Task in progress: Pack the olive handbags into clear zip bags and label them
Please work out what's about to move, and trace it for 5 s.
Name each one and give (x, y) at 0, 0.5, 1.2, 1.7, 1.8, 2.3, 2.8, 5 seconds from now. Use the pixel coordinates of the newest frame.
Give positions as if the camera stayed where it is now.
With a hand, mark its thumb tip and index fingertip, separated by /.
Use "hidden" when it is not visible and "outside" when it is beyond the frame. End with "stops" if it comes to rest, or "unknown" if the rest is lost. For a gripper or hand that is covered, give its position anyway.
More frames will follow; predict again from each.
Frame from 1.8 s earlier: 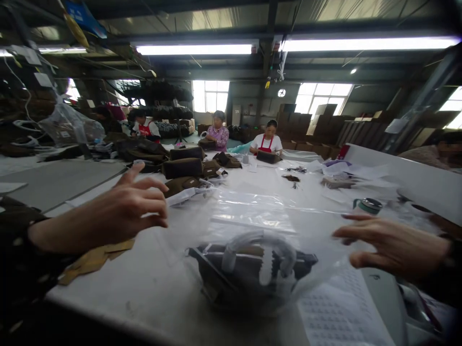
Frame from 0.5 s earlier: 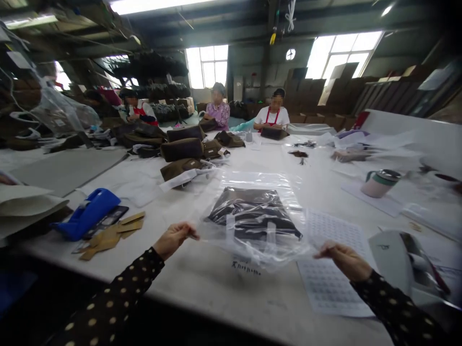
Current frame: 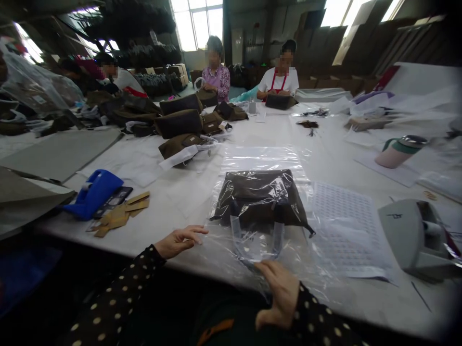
olive handbag: (261, 202) (269, 211) (261, 203) (262, 203) (262, 203) (262, 203) (262, 203) (264, 218)
clear zip bag: (261, 219) (268, 231) (267, 223) (271, 221) (271, 221) (271, 221) (271, 221) (265, 235)
left hand: (196, 242)/(201, 246) (244, 203)/(243, 206) (258, 222)/(260, 208) (262, 222)/(263, 206) (261, 222)/(262, 207) (260, 222)/(261, 207) (259, 221)/(249, 204) (221, 264)/(228, 268)
right hand: (263, 318)/(259, 266) (244, 281)/(246, 300) (436, 283)/(418, 280) unknown

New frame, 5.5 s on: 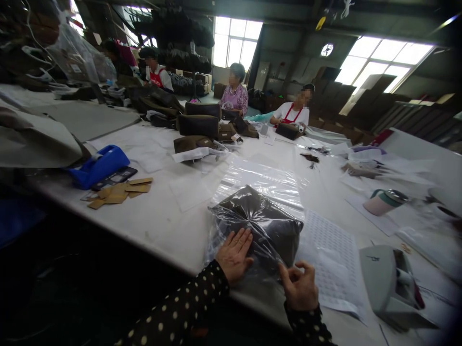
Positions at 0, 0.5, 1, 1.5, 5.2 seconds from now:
left hand: (256, 262)/(255, 238) (252, 253)/(250, 229) (254, 256)/(252, 232) (194, 238)/(206, 229) (273, 101)/(270, 101)
right hand: (281, 261)/(296, 264) (272, 238)/(276, 246) (255, 219)/(268, 213) (317, 242)/(322, 230) unknown

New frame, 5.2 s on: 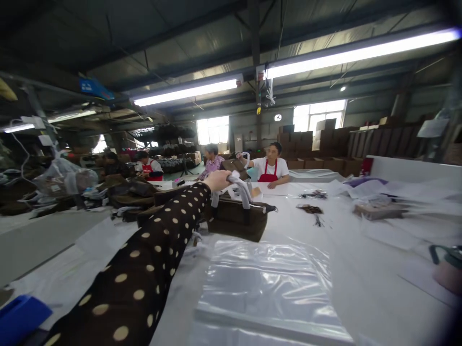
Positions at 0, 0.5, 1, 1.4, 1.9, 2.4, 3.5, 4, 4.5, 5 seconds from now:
olive handbag with barcode tag: (238, 219) outside outside outside outside outside outside stops
left hand: (234, 185)/(231, 184) (255, 345)/(226, 303) unknown

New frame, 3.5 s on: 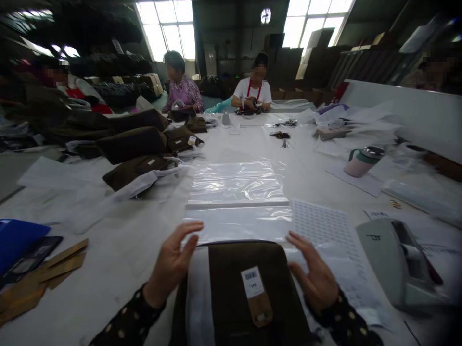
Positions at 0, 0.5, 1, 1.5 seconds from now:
sheet of barcode labels: (332, 255) (324, 248) (329, 237) (329, 237)
left hand: (200, 240)/(205, 229) (204, 220)/(206, 218) (219, 227)/(214, 228) unknown
right hand: (288, 265)/(288, 240) (317, 265)/(327, 253) (273, 231)/(266, 226) (248, 227)/(248, 223)

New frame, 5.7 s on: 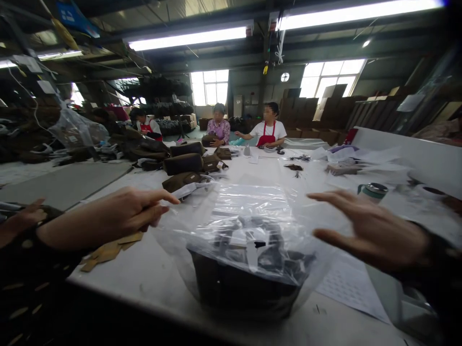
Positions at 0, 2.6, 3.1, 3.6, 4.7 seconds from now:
olive handbag with barcode tag: (247, 274) (251, 240) stops
clear zip bag: (244, 250) (247, 266) stops
sheet of barcode labels: (350, 284) (350, 284) (350, 284) (322, 266) (318, 253)
right hand: (314, 234)/(308, 203) (338, 312)/(333, 308) (366, 308)/(364, 309) (371, 311)/(374, 295) (378, 308)/(379, 313)

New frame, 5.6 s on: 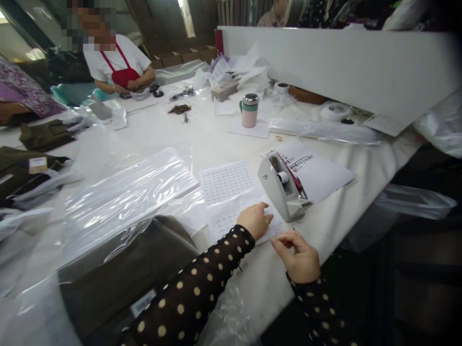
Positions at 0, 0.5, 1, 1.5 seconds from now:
small barcode sticker: (274, 237) (109, 305) (12, 321) (21, 304)
left hand: (269, 217)/(268, 210) outside outside outside
right hand: (272, 238)/(273, 241) (122, 314)/(115, 311) (6, 315)/(36, 304) (32, 298)/(33, 293)

